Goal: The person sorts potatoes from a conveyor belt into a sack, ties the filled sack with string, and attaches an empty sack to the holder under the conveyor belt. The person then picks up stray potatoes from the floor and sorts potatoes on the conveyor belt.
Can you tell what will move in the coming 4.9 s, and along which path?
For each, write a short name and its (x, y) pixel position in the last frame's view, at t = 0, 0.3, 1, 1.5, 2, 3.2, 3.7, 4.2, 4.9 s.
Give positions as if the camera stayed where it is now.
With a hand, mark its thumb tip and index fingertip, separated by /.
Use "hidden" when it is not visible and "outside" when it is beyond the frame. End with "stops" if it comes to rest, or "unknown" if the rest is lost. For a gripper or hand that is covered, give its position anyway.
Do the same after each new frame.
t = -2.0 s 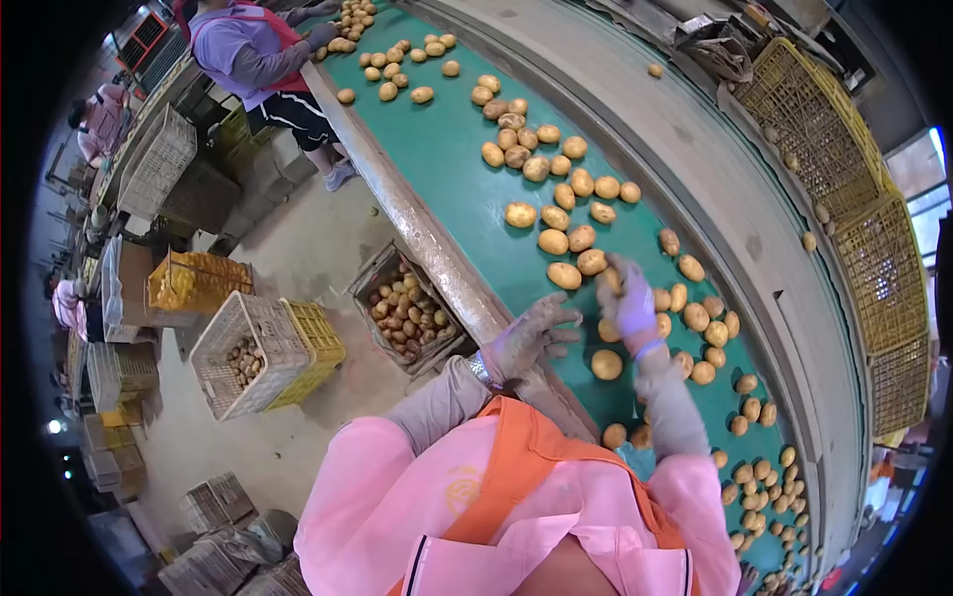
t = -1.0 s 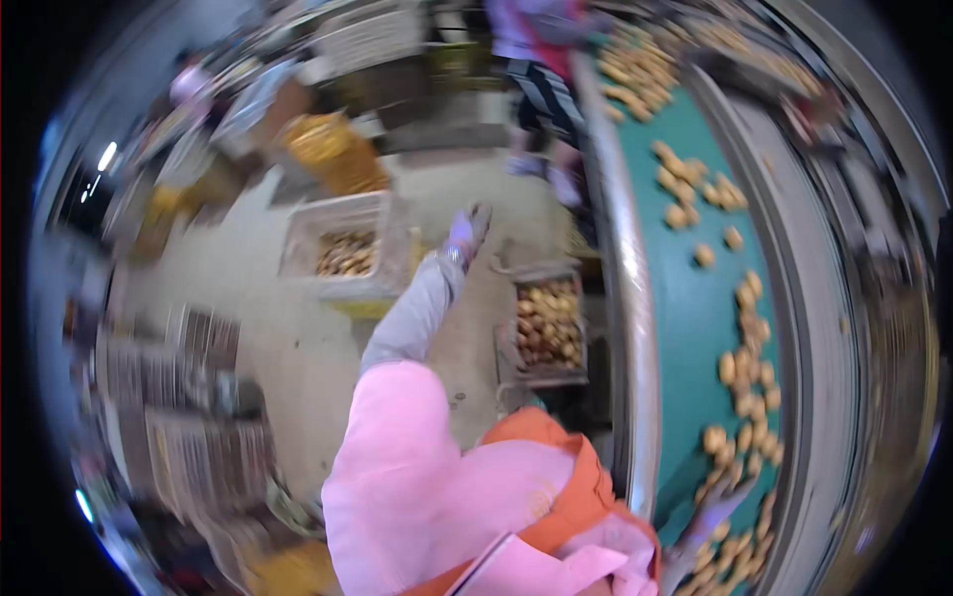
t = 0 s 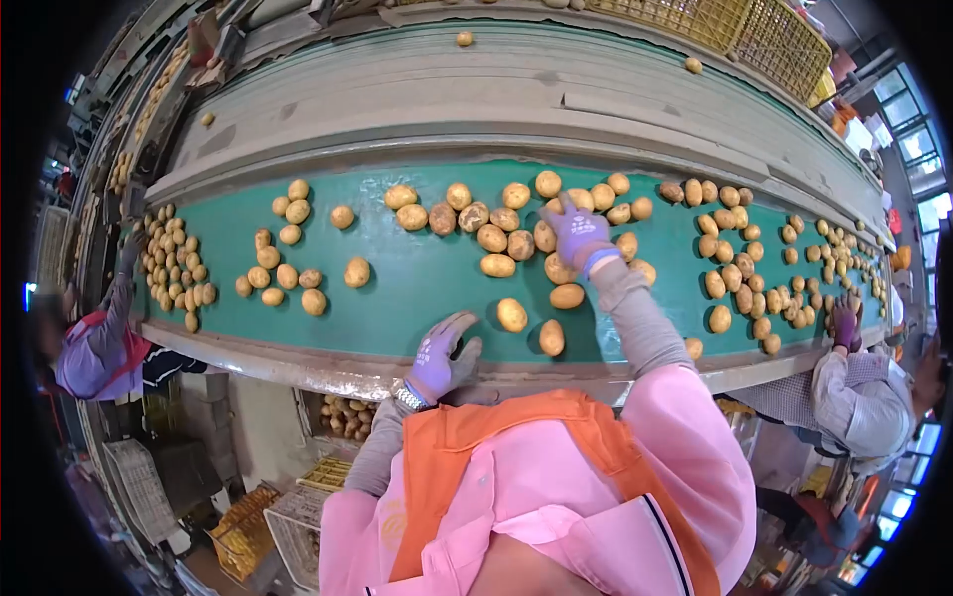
handful of potatoes: hidden hidden (308, 329) (228, 331) hidden hidden hidden hidden hidden
handful of potatoes: hidden hidden hidden hidden hidden (167, 293) (154, 299) (127, 307) (110, 305)
left hand: (482, 347)/(479, 321) (416, 332)/(413, 310) (284, 307)/(315, 307) (207, 322)/(225, 313) (193, 388)/(204, 387) (168, 301)/(174, 285) (153, 302)/(160, 287) (134, 306)/(133, 293) (113, 305)/(119, 294)
right hand: (566, 238)/(551, 210) (560, 219)/(557, 192) (600, 209)/(612, 199) (235, 298)/(231, 275) (219, 296)/(218, 289) (199, 244)/(203, 227) (288, 212)/(299, 194) (123, 302)/(119, 288) (107, 310)/(100, 300)

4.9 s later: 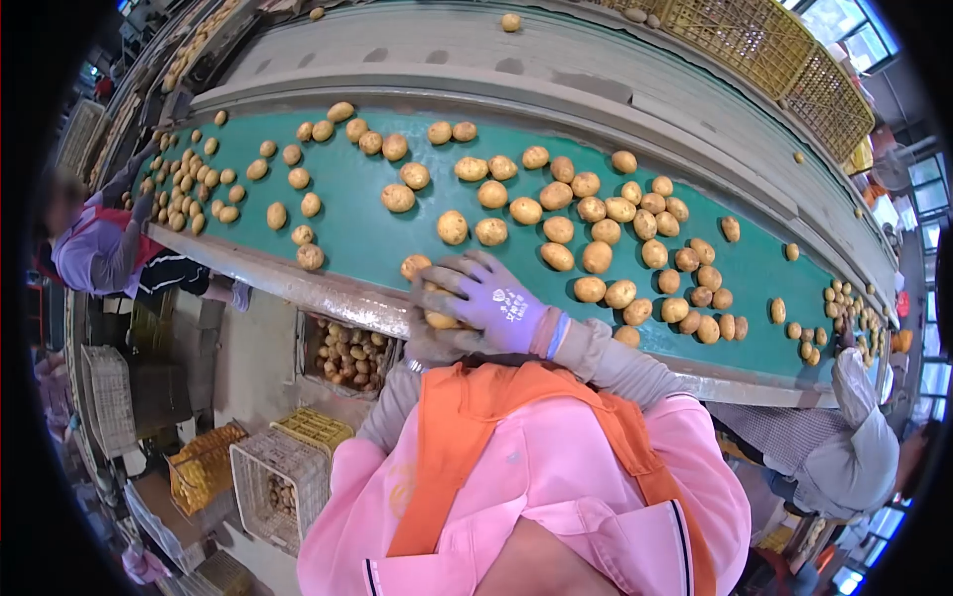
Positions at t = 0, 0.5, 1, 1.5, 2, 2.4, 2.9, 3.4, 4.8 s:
grey-green woven sack of potatoes: (350, 356) (350, 356) (350, 356) (350, 356) (350, 356) (350, 356) (350, 356) (350, 356) (229, 295)
handful of potatoes: (436, 299) (274, 355) hidden hidden hidden hidden hidden hidden hidden
small yellow potato: hidden hidden hidden hidden hidden hidden (240, 188) (161, 282) hidden
left hand: (414, 293)/(444, 268) (255, 362)/(266, 346) (212, 297)/(222, 289) (206, 260)/(226, 241) (197, 309)/(199, 307) (236, 351)/(230, 343) (237, 345)/(238, 340) (233, 331)/(242, 335) (234, 318)/(242, 328)
right hand: (457, 322)/(433, 288) (620, 220)/(643, 209) (437, 130)/(435, 102) (249, 211)/(240, 190) (311, 200)/(316, 175) (250, 153)/(254, 144) (236, 184)/(237, 177) (161, 279)/(157, 270) (230, 323)/(226, 329)

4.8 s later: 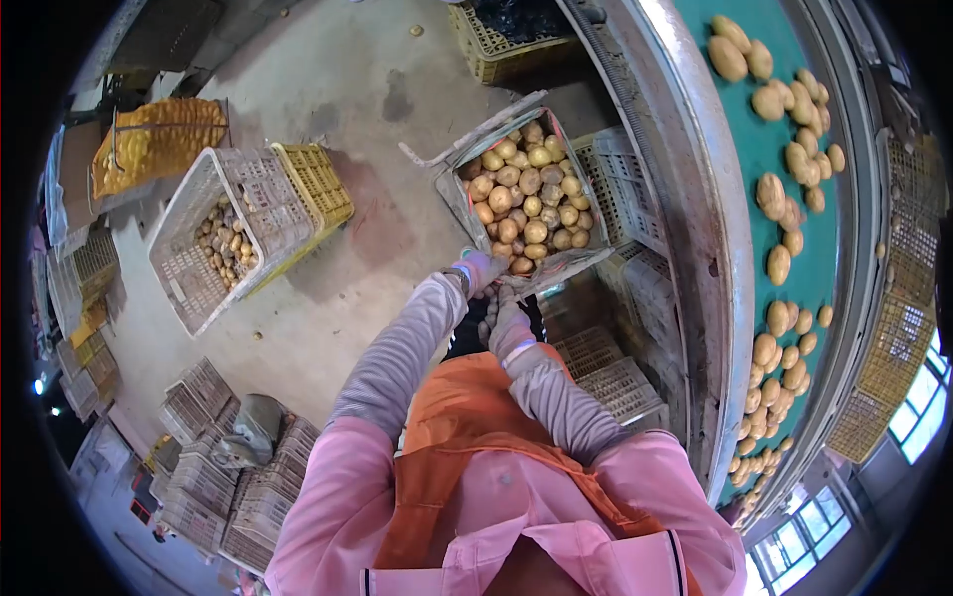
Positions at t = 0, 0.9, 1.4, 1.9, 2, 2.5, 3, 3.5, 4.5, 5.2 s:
grey-green woven sack of potatoes: (527, 197) (537, 178) (555, 190) (542, 200) (537, 197) (544, 207) (523, 219) (389, 301) (245, 393) (207, 386)
metal sack holder with hinged clamps: (484, 131) (492, 119) (476, 118) (492, 110) (492, 110) (492, 110) (492, 110) (492, 110) hidden hidden
left hand: (507, 259)/(498, 276) (494, 252)/(498, 257) (493, 259)/(500, 259) (484, 262)/(478, 271) (474, 252)/(459, 251) (475, 250)/(463, 244) (468, 302)/(465, 296) (341, 396)/(339, 391) (239, 425)/(245, 423) (187, 418)/(191, 419)
right hand: (504, 281)/(498, 300) (384, 144)/(404, 140) (438, 154)/(427, 169) (581, 176)/(591, 164) (591, 179)/(597, 169) (585, 171)/(583, 155) (570, 245)/(568, 236) (404, 344)/(409, 329) (206, 407)/(207, 400) (172, 375)/(174, 371)

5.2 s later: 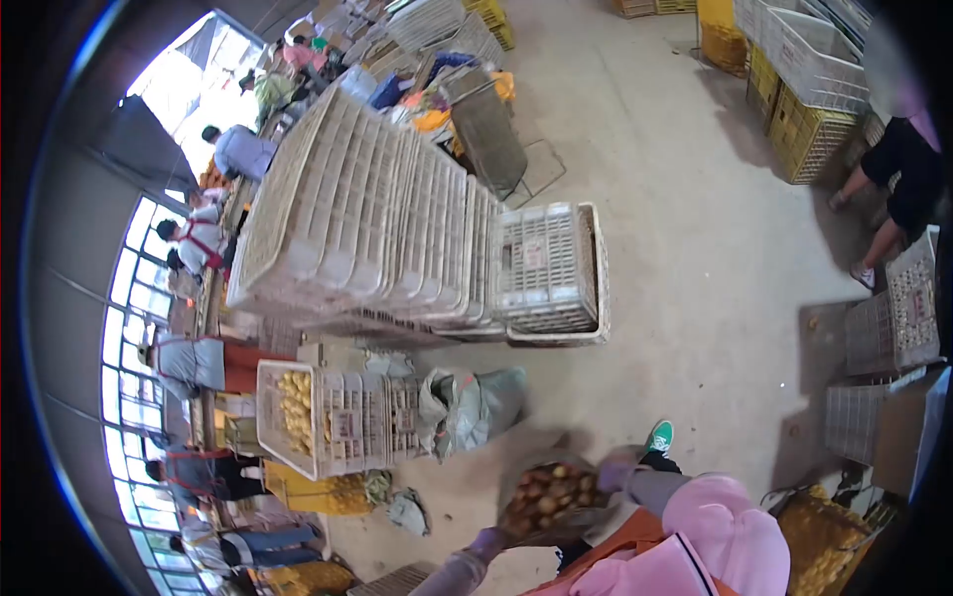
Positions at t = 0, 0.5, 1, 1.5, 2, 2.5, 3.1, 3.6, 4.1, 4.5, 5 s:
grey-green woven sack of potatoes: (551, 493) (711, 337) (734, 208) (746, 231) (731, 182) (651, 106) (554, 72) (539, 134) (526, 124) (518, 117) (500, 114)
left hand: (518, 529)/(513, 533) (638, 358)/(628, 366) (699, 195)/(692, 194) (712, 230)/(710, 225) (704, 150)/(697, 156) (619, 103)/(618, 113) (586, 88)/(591, 95) (574, 131)/(582, 131) (568, 120)/(574, 119) (554, 112)/(551, 107) (518, 97)/(517, 96)
right hand: (602, 490)/(605, 486) (777, 370)/(776, 371) (763, 262)/(765, 270) (782, 273)/(784, 279) (774, 227)/(778, 232) (700, 109)/(706, 112) (557, 43)/(559, 47) (518, 115)/(519, 121) (499, 106)/(498, 112) (495, 103)/(499, 104) (499, 93)/(502, 100)

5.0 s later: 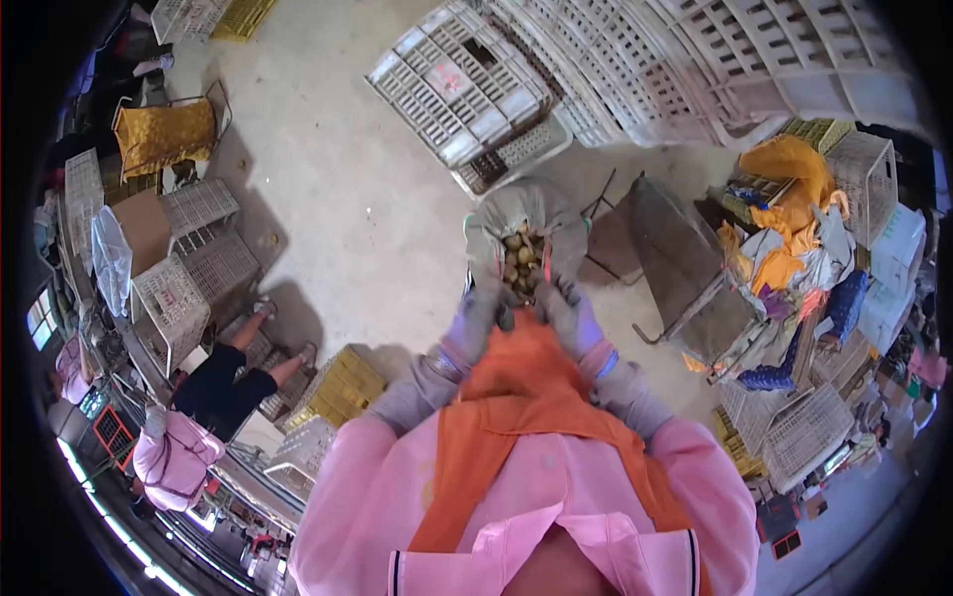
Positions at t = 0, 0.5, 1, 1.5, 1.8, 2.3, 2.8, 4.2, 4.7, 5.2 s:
grey-green woven sack of potatoes: (524, 243) (523, 263) (512, 260) (511, 255) (511, 252) (516, 252) (510, 245) (502, 227) (506, 235) (507, 236)
red string: (545, 265) (564, 289) (496, 281) (493, 274) (500, 274) (505, 279) (506, 289) (508, 257) (532, 241) (510, 234)
left hand: (492, 290)/(511, 295) (510, 323)/(513, 290) (519, 283)/(531, 279) (493, 262)/(508, 258) (496, 254)/(514, 268) (505, 281)/(511, 265) (509, 293)/(510, 259) (469, 257)/(481, 262) (519, 269)/(522, 255) (514, 263)/(520, 260)
right hand: (538, 290)/(532, 276) (563, 318)/(556, 281) (534, 307)/(524, 277) (523, 283)/(517, 267) (521, 279)/(520, 281) (531, 295)/(535, 285) (506, 277)/(506, 283) (538, 237)/(539, 243) (525, 253)/(518, 250) (538, 255)/(537, 241)

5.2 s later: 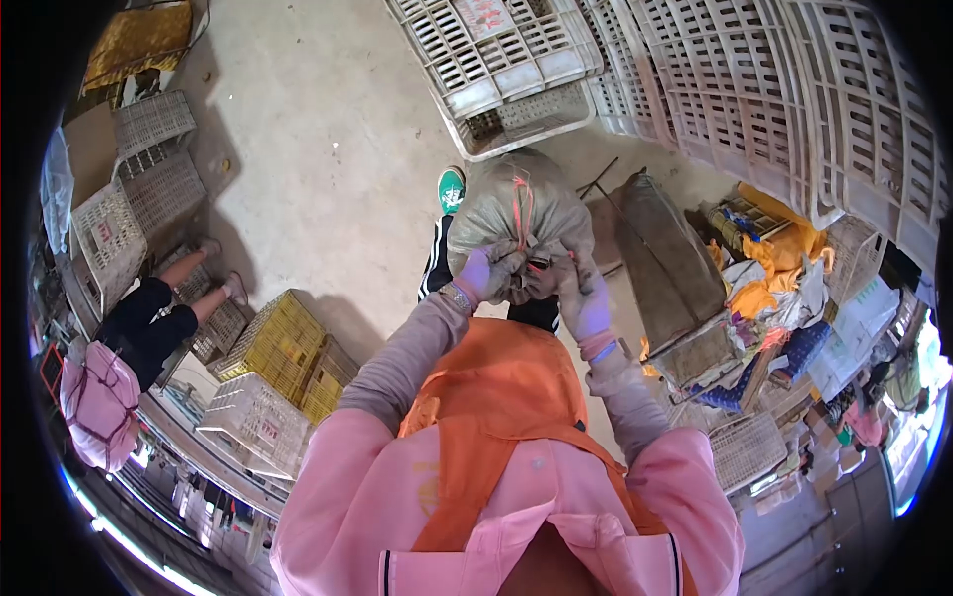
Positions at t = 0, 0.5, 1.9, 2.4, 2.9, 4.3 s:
grey-green woven sack of potatoes: (520, 226) (523, 222) (525, 213) (518, 217) (512, 240) (495, 245)
red string: (523, 223) (489, 237) (534, 272) (501, 273) stops
left hand: (518, 259)/(525, 256) (514, 263)/(519, 268) (518, 253)/(512, 240) (502, 264)/(494, 255) (471, 279)/(461, 289) (220, 312)/(227, 316)
right hand: (561, 264)/(560, 244) (516, 282)/(521, 239) (538, 253)/(524, 228) (527, 262)/(525, 251) (539, 249)/(544, 239) (549, 330)/(562, 333)

